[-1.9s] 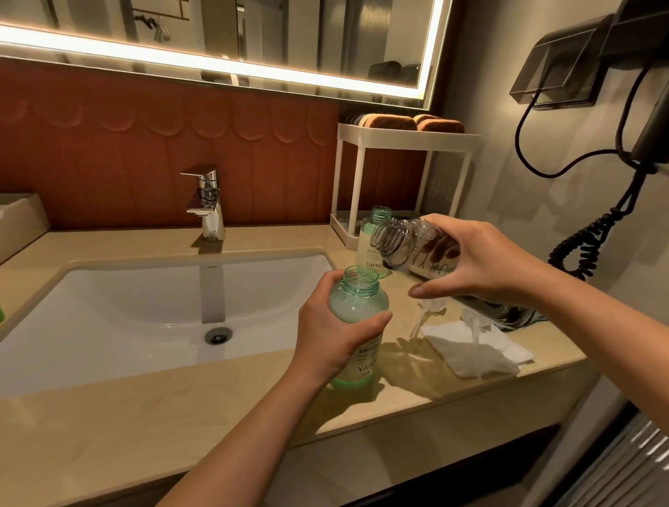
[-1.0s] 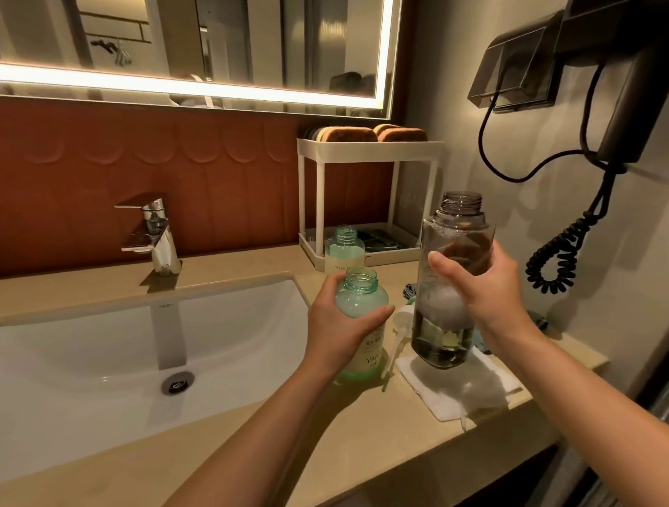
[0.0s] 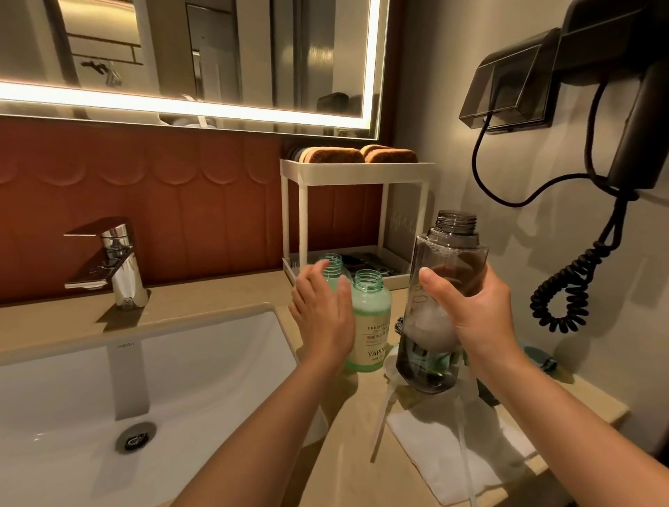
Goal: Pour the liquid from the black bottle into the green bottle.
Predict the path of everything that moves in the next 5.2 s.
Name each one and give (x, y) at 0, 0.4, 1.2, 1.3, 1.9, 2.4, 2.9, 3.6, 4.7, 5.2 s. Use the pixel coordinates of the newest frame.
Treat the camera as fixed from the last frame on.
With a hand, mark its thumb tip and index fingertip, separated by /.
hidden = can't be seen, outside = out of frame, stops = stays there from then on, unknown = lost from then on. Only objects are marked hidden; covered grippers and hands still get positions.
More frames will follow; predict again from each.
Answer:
smoky black transparent bottle: (441, 303) (454, 298) (473, 311) (480, 324) (477, 453) (458, 448) (448, 407) (455, 392) (462, 378) (462, 377)
green soap bottle: (333, 277) (327, 302) (302, 294) (303, 311) (313, 471) (321, 474) stops
left hand: (344, 275)/(325, 259) (351, 261)/(321, 255) (330, 240)/(319, 235) (331, 250)/(319, 243) (352, 418)/(340, 382) (369, 461)/(340, 395) (364, 460)/(339, 396) (362, 465)/(337, 389) (364, 463)/(336, 388) (366, 460)/(333, 385)
right hand: (421, 274)/(434, 257) (433, 267)/(444, 251) (450, 278)/(455, 253) (454, 288)/(457, 259) (419, 448)/(424, 355) (384, 481)/(395, 373) (393, 473)/(386, 336) (395, 454)/(374, 309) (397, 447)/(368, 302) (397, 450)/(366, 302)

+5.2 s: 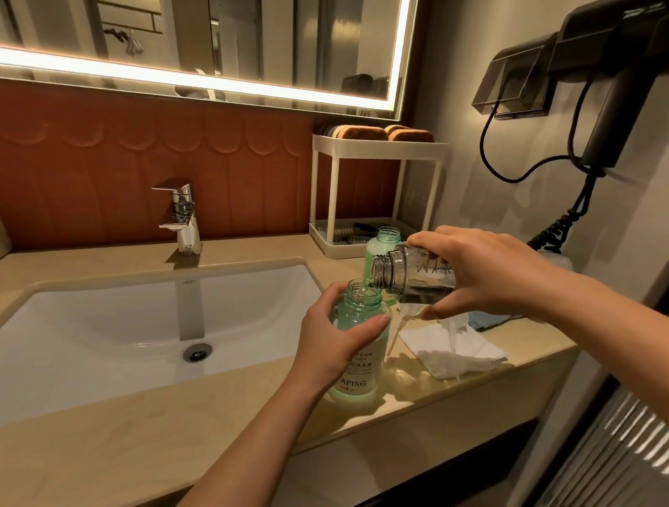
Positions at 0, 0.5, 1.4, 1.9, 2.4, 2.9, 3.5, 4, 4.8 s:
smoky black transparent bottle: (455, 276) (456, 274) (455, 272) (456, 269) (458, 266) (462, 263) (467, 252) (465, 228) (448, 198)
left hand: (393, 318)/(369, 289) (392, 318)/(369, 290) (392, 319)/(369, 289) (392, 319)/(369, 291) (393, 318)/(370, 291) (393, 318)/(368, 289) (399, 329)/(368, 289) (401, 332)/(369, 287) (399, 334)/(368, 291)
right hand: (412, 317)/(394, 233) (412, 316)/(394, 233) (412, 316)/(391, 229) (415, 315)/(392, 228) (415, 313)/(392, 228) (415, 312)/(390, 230) (416, 308)/(388, 231) (417, 302)/(377, 230) (396, 249)/(355, 221)

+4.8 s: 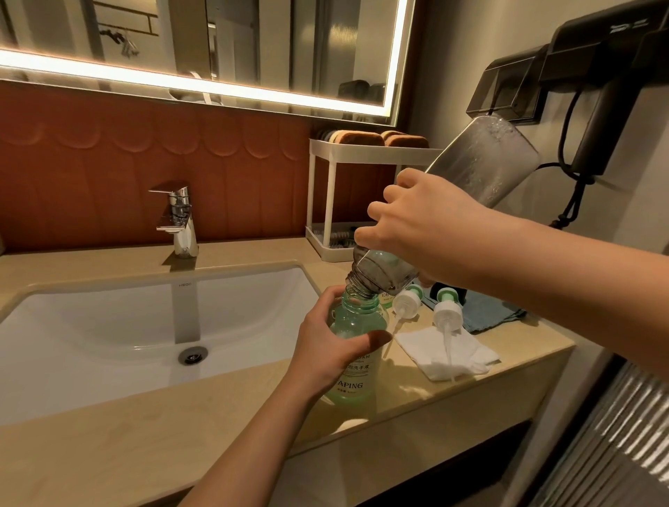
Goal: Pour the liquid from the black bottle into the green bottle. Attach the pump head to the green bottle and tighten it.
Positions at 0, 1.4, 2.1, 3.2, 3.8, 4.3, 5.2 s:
smoky black transparent bottle: (444, 204) (454, 236) (414, 224) (401, 221) stops
green soap bottle: (355, 346) (361, 328) (365, 320) (363, 323) (362, 332) stops
green and white pump head: (447, 314) (447, 314) (447, 314) (447, 314) (451, 311) (467, 260) (445, 211)
left hand: (396, 336)/(365, 294) (395, 324)/(363, 280) (393, 321)/(368, 277) (392, 319)/(364, 274) (393, 330)/(363, 282) stops
right hand: (393, 253)/(353, 225) (421, 233)/(429, 195) (402, 211)/(420, 206) (435, 281)/(456, 290) (434, 308)/(461, 322) (464, 253)/(462, 264) (439, 210)/(441, 202)

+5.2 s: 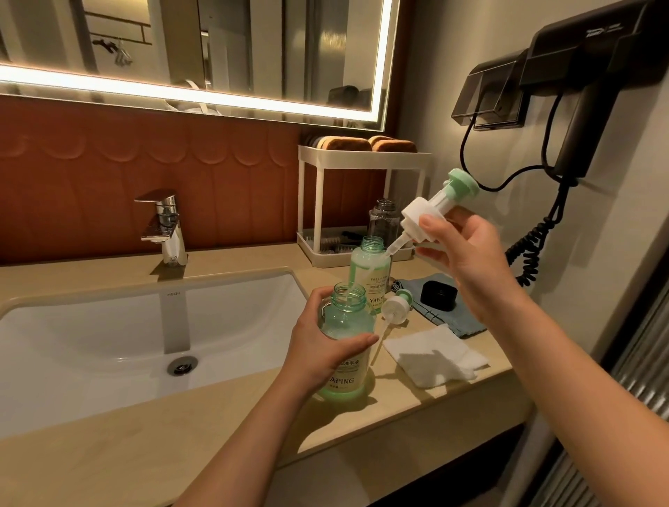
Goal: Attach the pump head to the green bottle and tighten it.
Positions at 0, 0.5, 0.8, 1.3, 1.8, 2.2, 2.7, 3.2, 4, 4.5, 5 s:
green and white pump head: (423, 217) (363, 267) (355, 271) (350, 287) (346, 289) (347, 287) (348, 282) (348, 288) stops
right hand: (418, 217)/(420, 209) (350, 281)/(352, 244) (347, 285)/(338, 249) (337, 304)/(338, 265) (344, 287)/(329, 271) (323, 276)/(323, 265) (312, 288)/(335, 263) (330, 292)/(344, 263) (321, 298)/(326, 273) (317, 301)/(322, 292) (331, 279)/(321, 279)

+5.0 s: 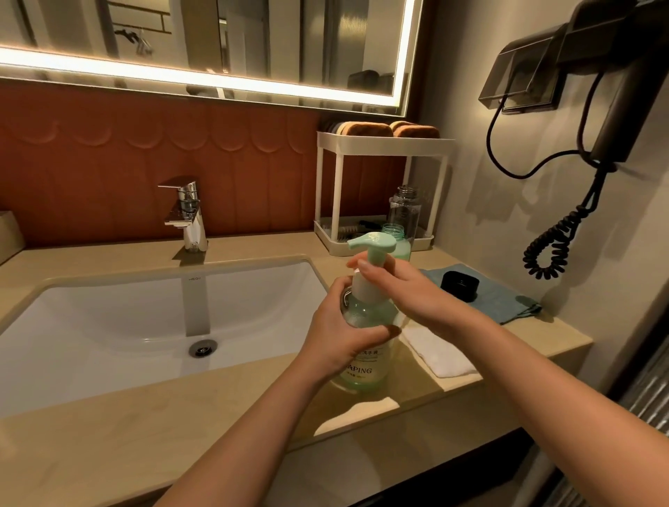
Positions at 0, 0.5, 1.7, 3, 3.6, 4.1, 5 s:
green soap bottle: (397, 245) (397, 245) (397, 245) (403, 247) (400, 286) (403, 300) (388, 299)
green soap bottle: (367, 338) (364, 315) (353, 249) stops
green and white pump head: (371, 277) (366, 256) (357, 214) stops
green and white pump head: (423, 286) (423, 286) (416, 289) (481, 227) (491, 214) (415, 226) (390, 254)
left hand: (402, 332)/(373, 279) (392, 289)/(363, 256) (356, 242)/(329, 232) (411, 262)/(387, 234) (409, 301)/(381, 255) (409, 297)/(386, 266) (405, 297)/(385, 269)
right hand: (353, 264)/(342, 265) (391, 255)/(381, 252) (398, 285)/(422, 288) (486, 222)/(481, 228) (490, 208)/(479, 212) (394, 239)/(394, 217) (379, 270)/(369, 246)

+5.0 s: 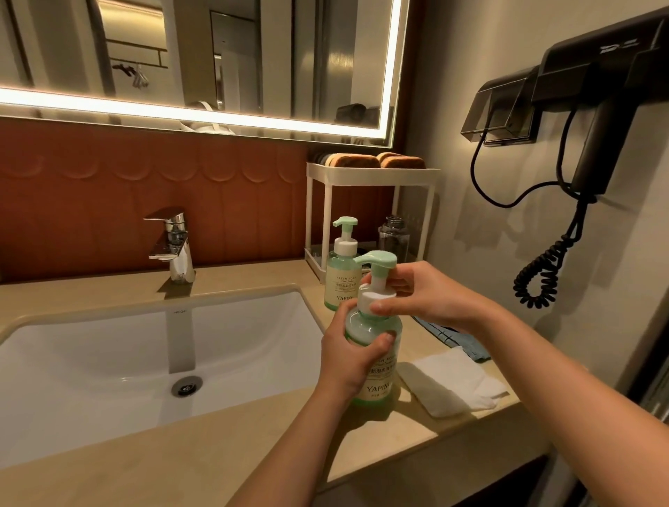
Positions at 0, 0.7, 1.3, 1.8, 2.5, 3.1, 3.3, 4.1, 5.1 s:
green soap bottle: (372, 353) (372, 354) (372, 355) (371, 353) (373, 354) (373, 356) (374, 357) (372, 358) (364, 310)
green and white pump head: (376, 296) (374, 298) (373, 300) (376, 297) (376, 296) (379, 297) (378, 298) (375, 299) (367, 267)
left hand: (394, 335)/(374, 304) (394, 336)/(375, 301) (395, 334)/(374, 301) (395, 337)/(374, 302) (392, 342)/(372, 303) (398, 339)/(377, 305) (394, 340)/(377, 308) (389, 344)/(381, 309) (385, 289)/(361, 272)
right hand: (368, 306)/(357, 281) (366, 296)/(348, 275) (374, 299)/(356, 278) (341, 311)/(348, 273) (338, 301)/(358, 281) (352, 306)/(368, 285) (347, 306)/(368, 293) (350, 297)/(353, 299) (398, 261)/(399, 252)

